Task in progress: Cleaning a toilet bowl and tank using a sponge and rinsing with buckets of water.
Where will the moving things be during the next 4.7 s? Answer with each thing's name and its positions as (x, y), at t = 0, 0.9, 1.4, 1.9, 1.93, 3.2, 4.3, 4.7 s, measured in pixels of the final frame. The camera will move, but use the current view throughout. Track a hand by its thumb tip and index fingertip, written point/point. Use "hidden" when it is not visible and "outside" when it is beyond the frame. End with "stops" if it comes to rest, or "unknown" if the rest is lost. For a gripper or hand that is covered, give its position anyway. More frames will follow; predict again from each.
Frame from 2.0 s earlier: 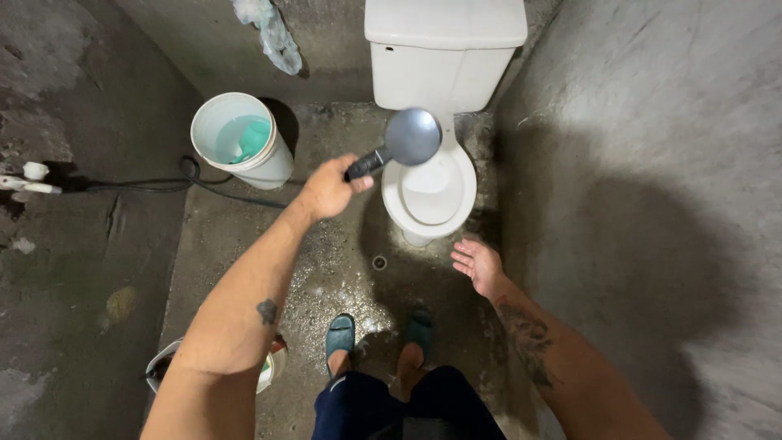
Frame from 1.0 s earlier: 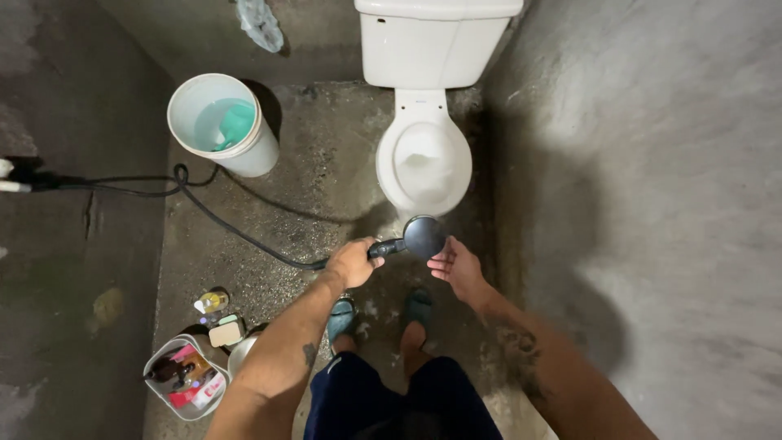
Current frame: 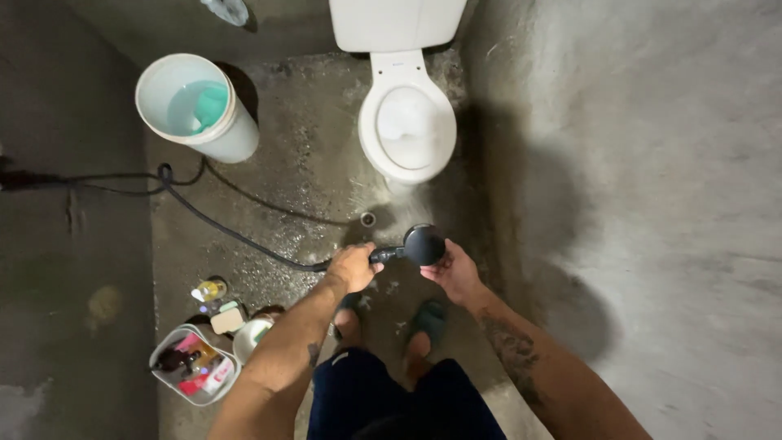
black handheld shower head with hose: (412, 248) (426, 274) (420, 278) (430, 263) (431, 262) (369, 174) (364, 123) (367, 143)
left hand: (380, 266)/(372, 254) (391, 293)/(384, 277) (385, 299)/(379, 279) (396, 283)/(389, 273) (398, 282)/(391, 272) (344, 203)/(334, 195) (345, 158)/(336, 153) (345, 174)/(338, 169)
right hand: (450, 242)/(433, 252) (463, 267)/(443, 269) (458, 267)/(437, 272) (468, 253)/(447, 258) (470, 252)/(449, 257) (426, 209)/(416, 206) (428, 163)/(422, 170) (428, 164)/(421, 171)

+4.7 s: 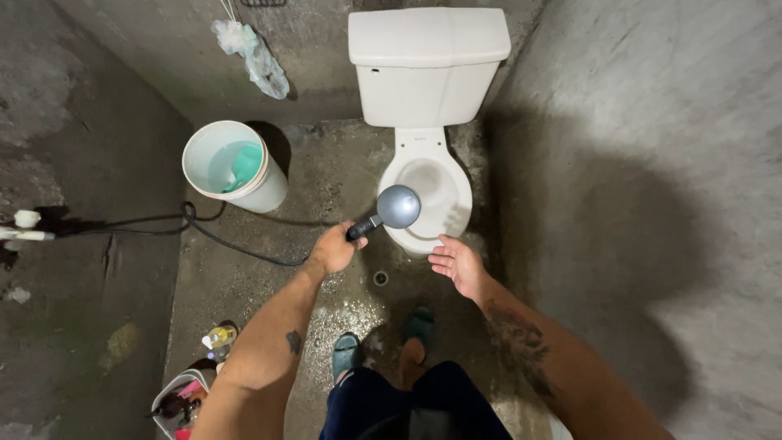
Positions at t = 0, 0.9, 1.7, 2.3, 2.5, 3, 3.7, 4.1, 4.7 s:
black handheld shower head with hose: (389, 213) (394, 204) (399, 214) (398, 208) (399, 210) (403, 209) (412, 221) (399, 209) (417, 202)
left hand: (365, 241)/(358, 234) (372, 235)/(364, 226) (375, 243)/(369, 235) (375, 239)/(369, 228) (376, 238)/(370, 227) (379, 239)/(372, 227) (382, 251)/(375, 244) (377, 243)/(370, 238) (386, 240)/(382, 231)
right hand: (445, 236)/(438, 240) (452, 241)/(445, 244) (448, 241)/(442, 244) (466, 238)/(457, 238) (482, 230)/(472, 229) (479, 224)/(468, 223) (431, 161)/(428, 164) (422, 189)/(412, 187) (389, 221)/(391, 220)

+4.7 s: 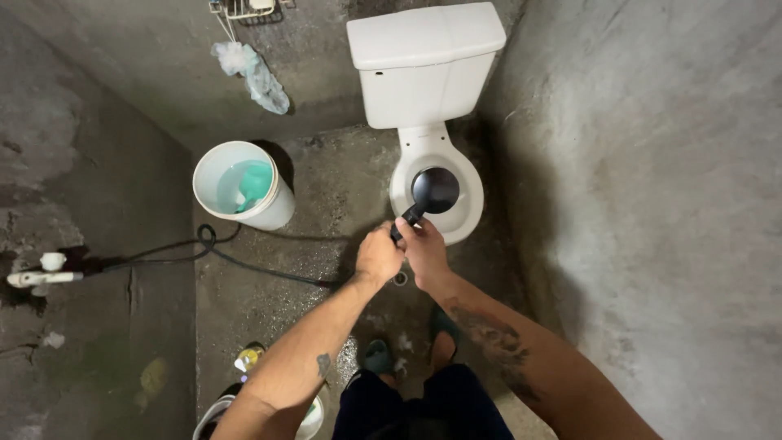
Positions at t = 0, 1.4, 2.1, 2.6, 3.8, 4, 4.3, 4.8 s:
black handheld shower head with hose: (426, 199) (393, 226) (422, 200) (400, 171) (237, 244) (226, 243) (221, 231) (235, 199)
left hand: (401, 239)/(396, 232) (416, 144)/(419, 139) (398, 167)/(402, 163) (345, 225)/(343, 196) (174, 302)/(164, 291) (165, 303)/(156, 293) (159, 282)/(148, 275) (189, 216)/(182, 224)
right hand: (401, 222)/(402, 221) (371, 252)/(375, 246) (392, 216)/(396, 218) (356, 187)/(360, 194) (228, 224)/(235, 222) (216, 230)/(221, 230) (208, 253)/(211, 253) (202, 246)/(199, 241)

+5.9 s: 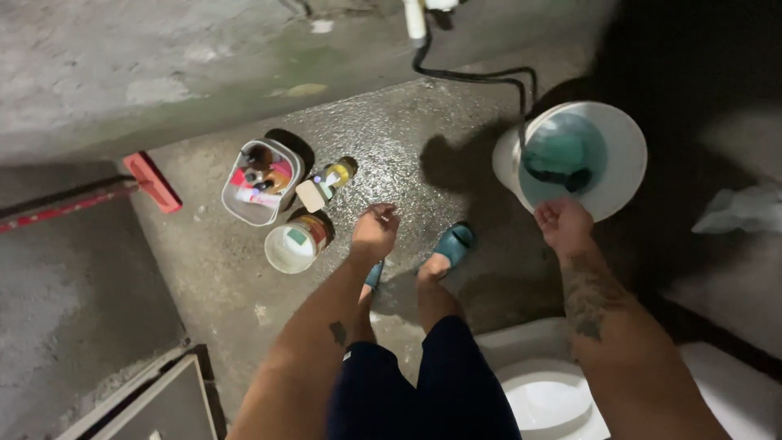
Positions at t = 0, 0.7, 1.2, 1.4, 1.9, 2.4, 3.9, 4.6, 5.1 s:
yellow pump soap bottle: (336, 175) (336, 175) (336, 175) (336, 175) (350, 175) (356, 231) outside outside outside
left hand: (395, 216)/(393, 209) (330, 257)/(327, 251) (332, 244)/(331, 239) (336, 241)/(335, 237) (331, 238)/(330, 234) (340, 252)/(336, 242) outside outside outside
right hand: (561, 197)/(557, 200) (414, 210)/(415, 206) (367, 202)/(375, 182) (365, 189)/(370, 162) (378, 181)/(378, 168) (396, 228)/(394, 220) outside outside (727, 413)/(769, 416)

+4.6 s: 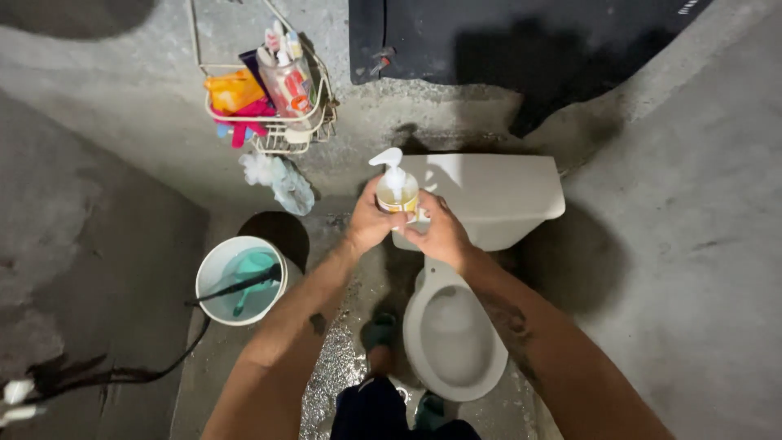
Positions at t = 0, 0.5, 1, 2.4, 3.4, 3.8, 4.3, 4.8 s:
yellow pump soap bottle: (396, 191) (387, 135) (399, 130) (401, 143) (401, 143) hidden hidden hidden
left hand: (409, 215)/(398, 177) (400, 170)/(385, 143) (409, 163)/(395, 133) (358, 239)/(347, 231) outside outside outside (250, 430)/(247, 431)
right hand: (403, 230)/(419, 191) (425, 223)/(438, 195) (430, 219)/(438, 196) (422, 231)/(436, 200) (298, 401)/(290, 373) outside outside/(234, 439) (266, 422)/(262, 410)

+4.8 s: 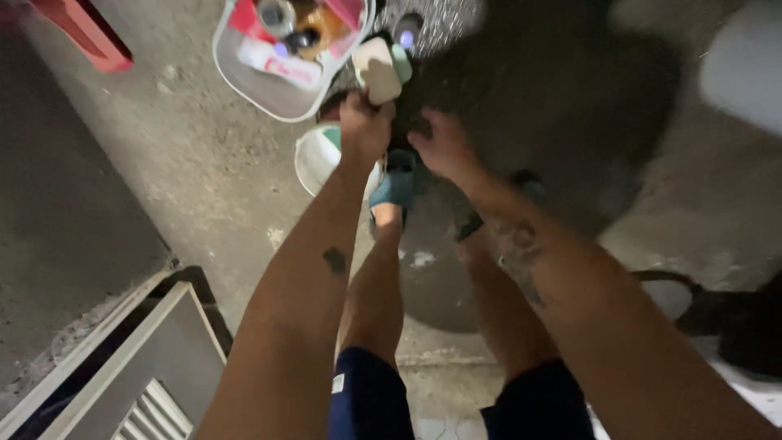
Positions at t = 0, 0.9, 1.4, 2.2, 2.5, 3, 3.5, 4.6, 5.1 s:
beige soap box: (378, 70) (376, 56) (413, 104) (485, 128) (521, 151) (653, 255) outside hidden hidden
mint green soap box: (401, 62) (401, 62) (364, 78) (441, 128) (476, 177) (702, 412) hidden hidden hidden
left hand: (390, 104)/(381, 92) (382, 69)/(378, 64) (365, 110)/(340, 60) (427, 153)/(413, 104) (454, 178)/(454, 119) (586, 313)/(575, 192) outside/(720, 351) unknown
right hand: (413, 134)/(426, 110) (392, 79)/(400, 64) (431, 117)/(428, 111) (494, 148)/(497, 138) (530, 173)/(536, 159) (639, 277)/(645, 249) outside outside outside

